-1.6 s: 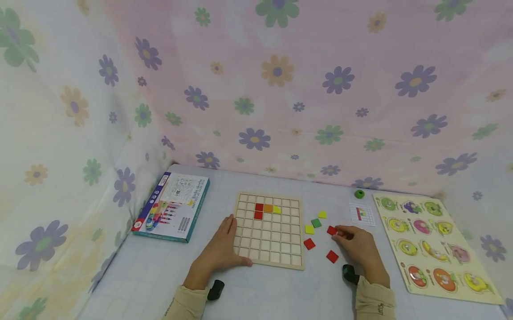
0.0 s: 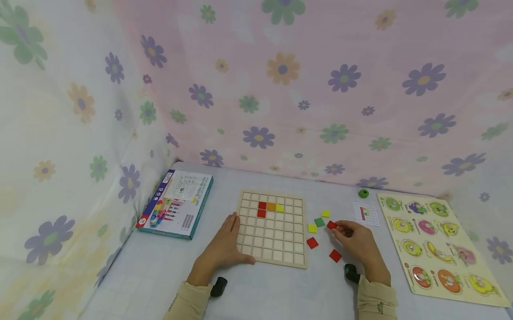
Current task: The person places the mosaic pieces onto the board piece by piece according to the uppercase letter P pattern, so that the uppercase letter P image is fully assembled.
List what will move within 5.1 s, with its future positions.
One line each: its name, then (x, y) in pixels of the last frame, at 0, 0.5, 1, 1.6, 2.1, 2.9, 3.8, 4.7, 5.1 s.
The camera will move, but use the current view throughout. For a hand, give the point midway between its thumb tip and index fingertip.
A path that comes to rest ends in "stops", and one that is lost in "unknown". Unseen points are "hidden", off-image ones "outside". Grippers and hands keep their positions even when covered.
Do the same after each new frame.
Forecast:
red square mosaic tile: (332, 225) (316, 222) (291, 222) (274, 218) (265, 219) (261, 221) stops
right hand: (338, 230) (323, 226) (298, 227) (279, 223) (271, 223) (268, 223) (265, 224) (262, 226) (259, 226)

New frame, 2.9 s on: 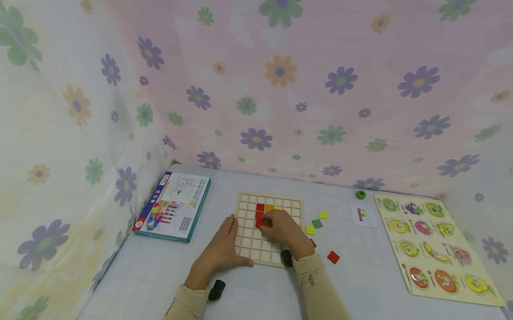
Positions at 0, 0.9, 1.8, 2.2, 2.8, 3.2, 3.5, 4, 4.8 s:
right hand: (266, 225) (263, 225) (260, 228) (257, 228) (276, 227) (301, 235) (327, 245) (338, 255) (337, 254)

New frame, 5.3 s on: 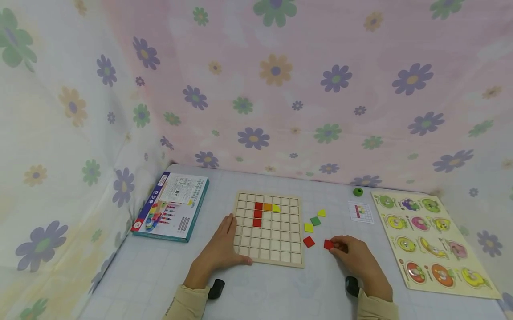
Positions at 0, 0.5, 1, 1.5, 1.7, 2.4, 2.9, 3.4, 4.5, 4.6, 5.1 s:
red square mosaic tile: (329, 244) (329, 242) (330, 240) (323, 237) (317, 235) (297, 232) (278, 229) (264, 229) (256, 231) stops
right hand: (336, 248) (337, 246) (337, 244) (330, 242) (324, 239) (304, 235) (285, 233) (269, 233) (261, 233) stops

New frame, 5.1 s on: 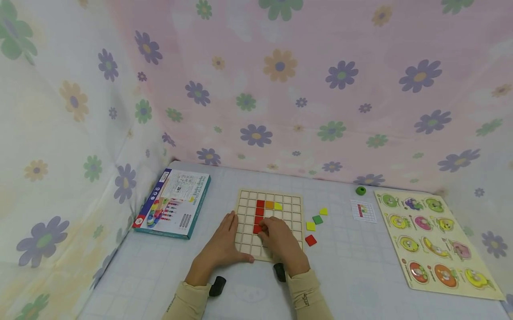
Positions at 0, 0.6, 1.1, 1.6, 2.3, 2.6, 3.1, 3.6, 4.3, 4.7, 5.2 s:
right hand: (263, 231) (262, 231) (262, 232) (269, 230) (311, 234) (317, 240) stops

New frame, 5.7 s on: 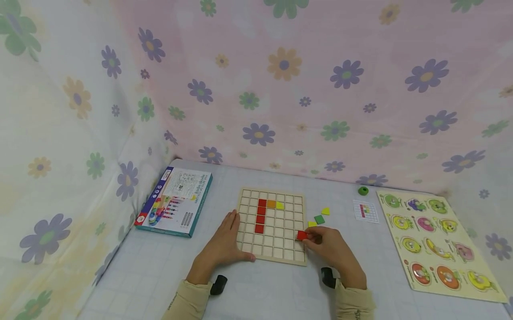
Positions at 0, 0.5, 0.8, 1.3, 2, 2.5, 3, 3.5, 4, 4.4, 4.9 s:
red square mosaic tile: (302, 236) (286, 233) (275, 233) (263, 236) (258, 238) stops
right hand: (310, 240) (293, 239) (282, 238) (269, 241) (265, 242) (265, 241) (264, 241) (263, 244) (262, 243) (279, 231) (323, 221)

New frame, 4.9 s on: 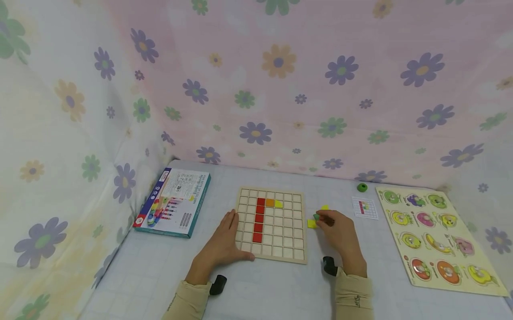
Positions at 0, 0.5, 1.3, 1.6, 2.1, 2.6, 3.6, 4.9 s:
green square mosaic tile: (317, 217) (318, 217) (316, 218) (317, 218) (317, 219) (318, 218) (312, 213) (286, 213)
right hand: (322, 219) (327, 222) (326, 222) (326, 220) (323, 220) (325, 220) (321, 215) (292, 214)

